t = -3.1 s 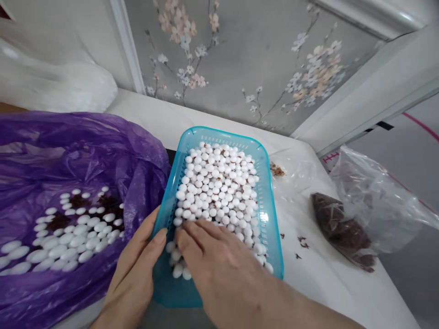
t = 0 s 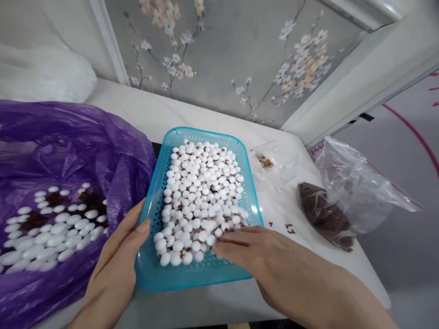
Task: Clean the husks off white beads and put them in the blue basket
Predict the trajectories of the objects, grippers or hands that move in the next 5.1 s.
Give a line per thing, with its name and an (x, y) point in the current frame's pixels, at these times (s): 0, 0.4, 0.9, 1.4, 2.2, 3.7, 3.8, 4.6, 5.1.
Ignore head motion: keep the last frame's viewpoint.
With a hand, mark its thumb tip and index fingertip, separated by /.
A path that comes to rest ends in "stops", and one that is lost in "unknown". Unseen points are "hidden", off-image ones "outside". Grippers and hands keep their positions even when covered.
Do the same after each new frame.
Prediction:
white bead with brown husk: hidden hidden hidden hidden hidden (189, 242) (191, 248) (202, 239) (213, 229)
left hand: (155, 213)/(152, 199) (153, 216)/(147, 201) (155, 215)/(150, 201) (155, 215)/(154, 201) (155, 213)/(149, 201) (152, 221)/(156, 201) stops
right hand: (254, 260)/(221, 269) (240, 225)/(197, 221) (251, 225)/(207, 213) (167, 281)/(160, 245) (241, 204)/(219, 192) (196, 242)/(181, 239) (197, 248)/(183, 247) (206, 243)/(193, 235) (215, 238)/(206, 229)

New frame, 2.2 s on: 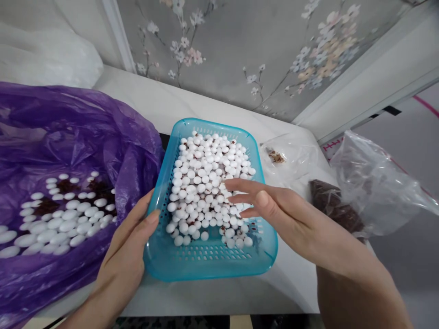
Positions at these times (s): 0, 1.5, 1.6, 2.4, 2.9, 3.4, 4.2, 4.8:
white bead with brown husk: hidden (197, 234) (200, 240) (213, 233) (222, 222) (226, 226) (235, 230) (238, 223)
right hand: (254, 198)/(228, 184) (205, 234)/(189, 231) (206, 241)/(191, 239) (216, 237)/(203, 229) (225, 232)/(216, 223) (225, 236)/(215, 224) (246, 230)/(229, 230) (241, 233)/(229, 221)

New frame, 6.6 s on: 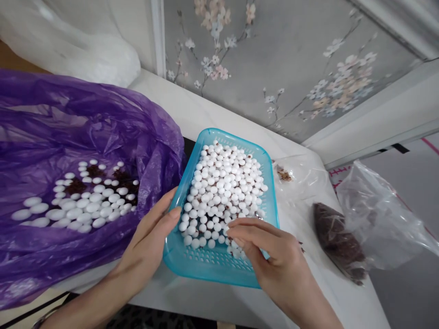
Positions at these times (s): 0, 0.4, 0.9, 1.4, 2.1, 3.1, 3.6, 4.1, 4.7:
blue plastic basket: (224, 205) (223, 206) (222, 207) (223, 204) (225, 203) (219, 201) (212, 202) stops
white bead with brown husk: (233, 234) (228, 225) hidden hidden hidden hidden hidden hidden hidden
left hand: (178, 207)/(176, 186) (179, 206)/(178, 188) (182, 205)/(183, 186) (184, 203)/(185, 185) (187, 201)/(185, 186) (156, 225)/(155, 189) unknown
right hand: (244, 240)/(227, 237) (231, 224)/(222, 221) (267, 248)/(262, 270) (253, 225)/(221, 218) (269, 256)/(256, 270) (250, 264)/(238, 249) (257, 250)/(246, 227) (115, 225)/(105, 217) (81, 284)/(68, 266)

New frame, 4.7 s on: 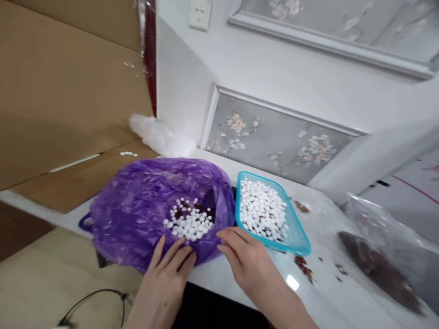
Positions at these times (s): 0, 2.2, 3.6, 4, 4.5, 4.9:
white oval bead: hidden (211, 229) (258, 254) (258, 256) (257, 258) (257, 253)
left hand: (179, 262)/(194, 256) (209, 226)/(207, 222) (258, 253)/(255, 253) (259, 256)/(254, 255) (257, 255)/(255, 253) (262, 261)/(258, 249)

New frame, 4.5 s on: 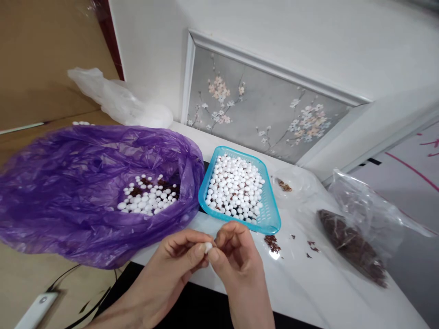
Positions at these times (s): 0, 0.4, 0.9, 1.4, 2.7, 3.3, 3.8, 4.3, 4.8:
white oval bead: (208, 248) (206, 243) (210, 249) (213, 253) (212, 187) hidden hidden hidden hidden
small brown husk: (212, 246) (211, 243) (216, 249) (219, 252) hidden hidden hidden hidden hidden
white oval bead: hidden hidden hidden hidden hidden hidden (180, 193) (215, 235) (218, 241)
small brown husk: hidden hidden hidden hidden hidden hidden (280, 246) (258, 258) (230, 248)
left hand: (208, 244)/(207, 242) (210, 252)/(210, 238) (214, 257)/(214, 243) (220, 269)/(222, 251) (209, 190)/(217, 181) (160, 185)/(163, 188) (185, 195)/(178, 187) (217, 232)/(217, 230) (218, 243)/(216, 232)
right hand: (213, 247)/(222, 238) (228, 248)/(223, 247) (223, 251)/(218, 254) (224, 252)/(218, 254) unknown

